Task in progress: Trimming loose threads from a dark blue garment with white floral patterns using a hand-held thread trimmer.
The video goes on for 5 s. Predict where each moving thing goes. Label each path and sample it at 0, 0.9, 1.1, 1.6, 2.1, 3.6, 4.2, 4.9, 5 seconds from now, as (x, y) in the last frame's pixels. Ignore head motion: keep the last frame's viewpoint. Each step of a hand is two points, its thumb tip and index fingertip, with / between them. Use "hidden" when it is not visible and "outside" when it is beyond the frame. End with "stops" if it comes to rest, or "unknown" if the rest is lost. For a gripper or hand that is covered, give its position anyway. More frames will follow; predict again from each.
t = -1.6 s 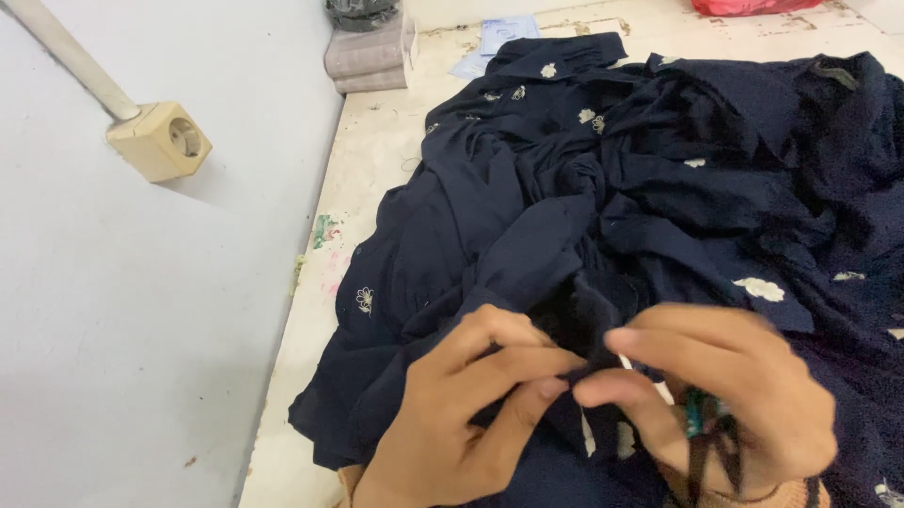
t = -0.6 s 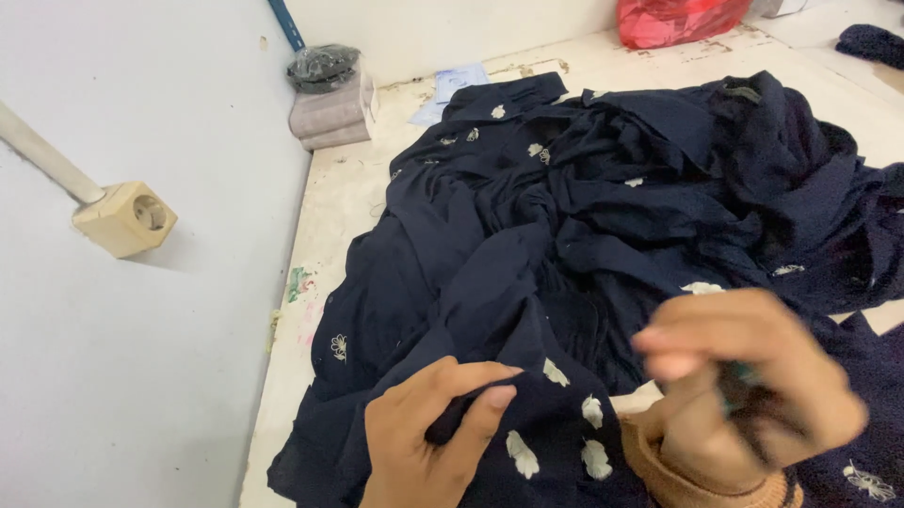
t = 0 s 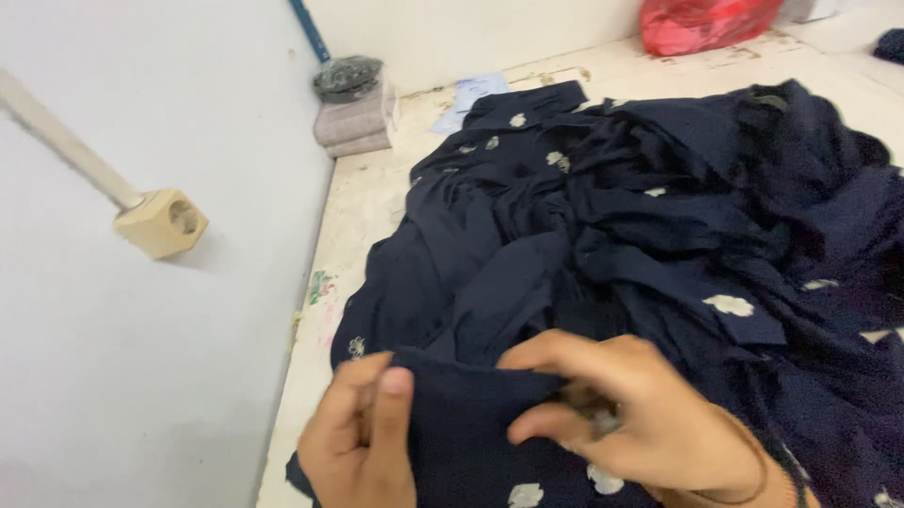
dark blue garment with white flowers: (593, 275) (546, 288) (554, 283) (551, 283) (556, 285) (543, 286) (532, 272) (541, 276) (532, 267)
teal-handled thread trimmer: (600, 415) (626, 416) (674, 397) (645, 460) hidden hidden (595, 456) (611, 395) (612, 388)
left hand: (397, 375)/(406, 370) (530, 464)/(522, 372) (519, 452)/(471, 428) (520, 412)/(442, 437) (528, 406)/(464, 424) (462, 394)/(472, 401) (485, 386)/(502, 395) (496, 416)/(498, 435) (457, 398)/(455, 427)
right hand: (510, 425)/(506, 387) (541, 421)/(557, 416) (574, 407)/(586, 402) (537, 429)/(552, 390) (629, 264)/(571, 278) (734, 214)/(719, 239) (501, 406)/(510, 397) (557, 379)/(493, 381) (519, 382)/(466, 388)

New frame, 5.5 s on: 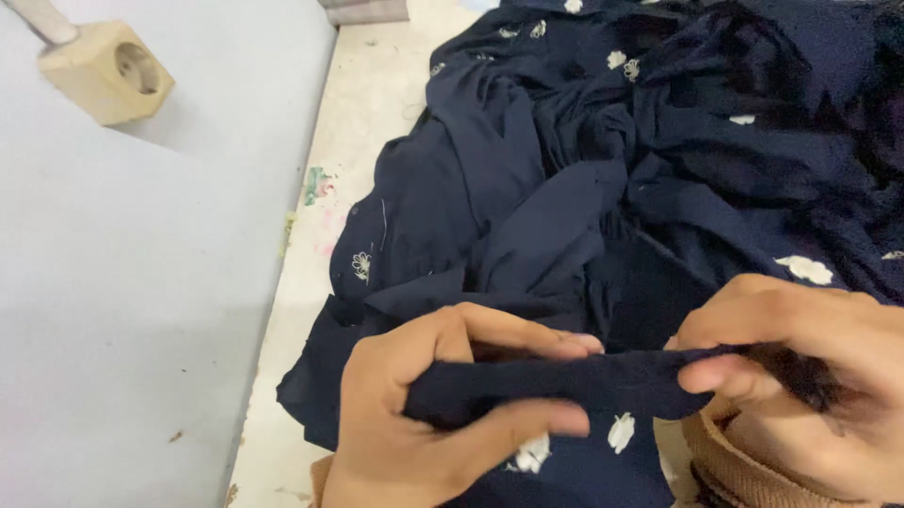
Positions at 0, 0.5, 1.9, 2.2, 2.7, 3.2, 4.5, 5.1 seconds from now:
dark blue garment with white flowers: (629, 219) (691, 241) (752, 373) (727, 327) (708, 301) (693, 326) (713, 307) (708, 283)
teal-handled thread trimmer: (805, 378) (760, 414) outside outside outside (730, 495) outside outside
left hand: (580, 409)/(474, 421) (589, 386)/(546, 382) outside outside (613, 487)/(543, 475) (545, 468)/(500, 470) outside/(624, 507) (651, 507)/(626, 470)
right hand: (697, 373)/(676, 354) (613, 374)/(647, 358) (780, 443)/(721, 461) outside (715, 476)/(691, 482) (606, 473)/(566, 435) outside/(823, 489) outside/(661, 498)

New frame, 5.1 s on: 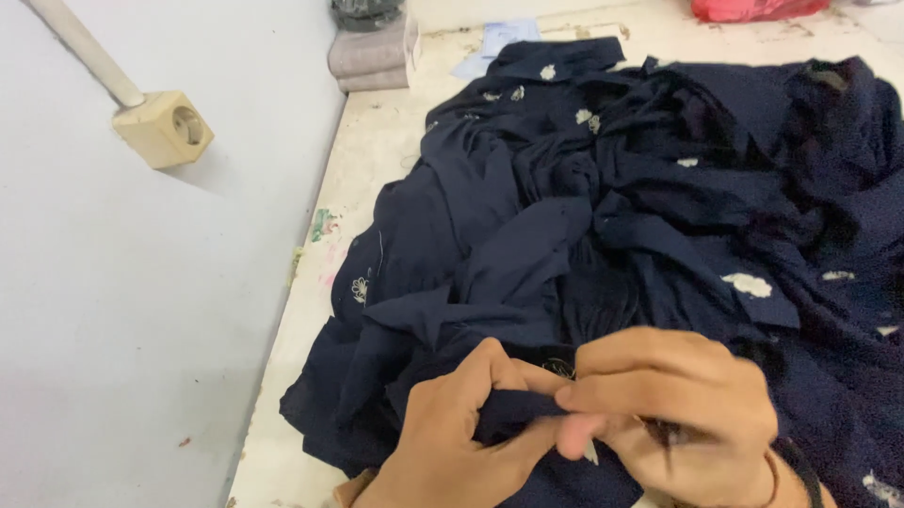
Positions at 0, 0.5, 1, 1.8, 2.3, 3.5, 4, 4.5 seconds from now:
dark blue garment with white flowers: (599, 248) (566, 254) (597, 237) (583, 240) (591, 255) (608, 255) (611, 246) (605, 251)
teal-handled thread trimmer: (664, 437) hidden hidden hidden hidden (769, 457) (652, 399) hidden
left hand: (573, 422)/(557, 399) (557, 375)/(510, 350) (551, 368)/(522, 382) (543, 410)/(536, 396) (560, 453)/(569, 434) (567, 394)/(467, 381) (585, 402)/(515, 387) (584, 414)/(519, 388)
right hand: (574, 407)/(568, 396) (628, 289)/(599, 314) unknown

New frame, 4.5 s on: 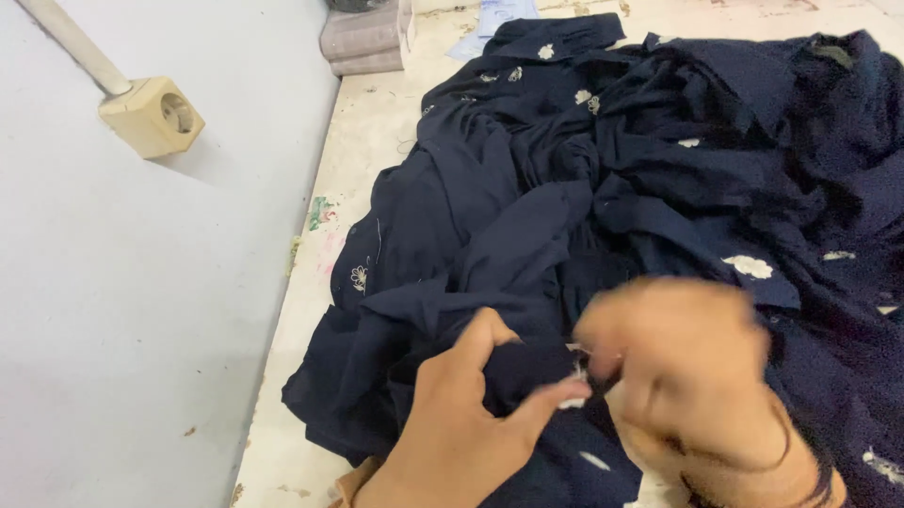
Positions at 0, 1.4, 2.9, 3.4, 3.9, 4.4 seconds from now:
dark blue garment with white flowers: (599, 234) (625, 225) (575, 242) (601, 232) (593, 232) (611, 230)
teal-handled thread trimmer: hidden (718, 429) (831, 304) (660, 398) (740, 430) (698, 351)
left hand: (579, 398)/(514, 374) (573, 385)/(472, 346) (526, 371)/(471, 354) (548, 388)/(521, 317) (516, 352)/(539, 358) (543, 362)/(558, 348)
right hand: (652, 345)/(609, 352) (619, 352)/(602, 343) (637, 394)/(686, 362) (620, 382)/(573, 356) (643, 369)/(650, 355) (601, 352)/(600, 312)

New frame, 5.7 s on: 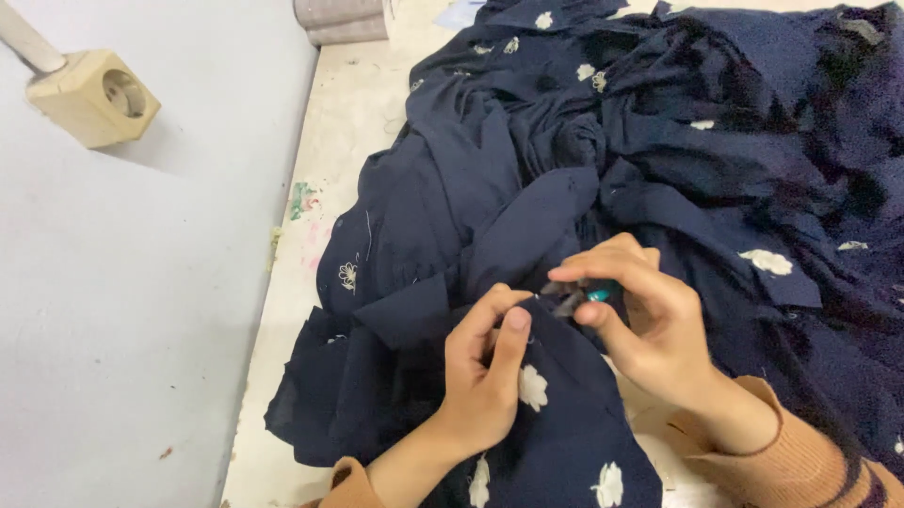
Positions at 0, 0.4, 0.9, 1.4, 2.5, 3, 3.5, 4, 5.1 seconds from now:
dark blue garment with white flowers: (605, 229) (604, 224) (615, 256) (598, 265) (565, 251) (571, 250) (591, 247) (576, 248) (569, 249)
teal-handled thread trimmer: (579, 295) (596, 303) (678, 347) (595, 391) (563, 399) (571, 388) (603, 429) (626, 409) (634, 447)
left hand: (519, 315)/(541, 311) (540, 326)/(562, 326) (548, 367)/(555, 378) (516, 399)/(525, 405) (482, 406)/(503, 412) (475, 406)/(500, 410) (523, 446)/(510, 419) (558, 429)/(517, 405) (547, 414)/(484, 420)
right hand: (580, 312)/(555, 278) (586, 309)/(573, 294) (634, 373)/(620, 322) (605, 383)/(590, 363) (565, 406)/(550, 384) (568, 400)/(559, 394) (548, 406)/(535, 400) (561, 382)/(554, 393) (561, 434)/(558, 420)

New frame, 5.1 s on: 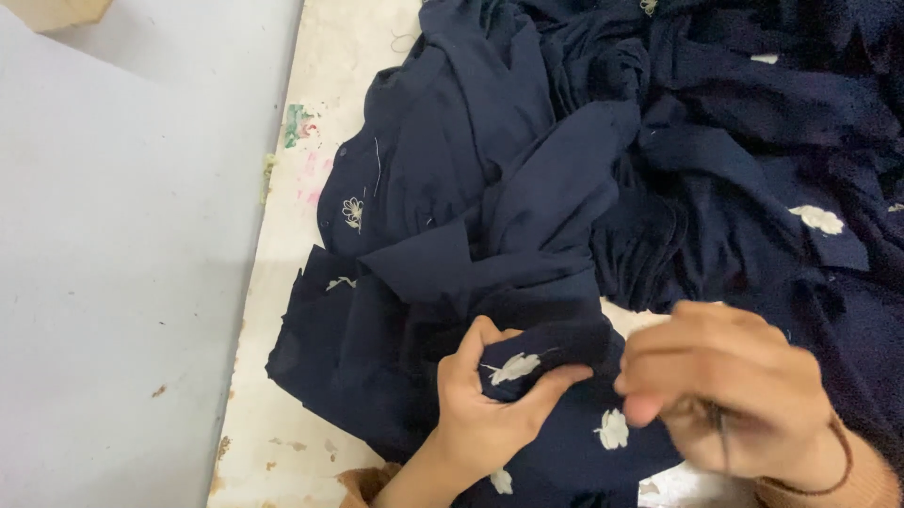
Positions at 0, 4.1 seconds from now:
dark blue garment with white flowers: (633, 183) (561, 272)
left hand: (586, 371)/(514, 374) (317, 359)/(347, 358)
right hand: (622, 400)/(614, 382) (605, 383)/(588, 368)

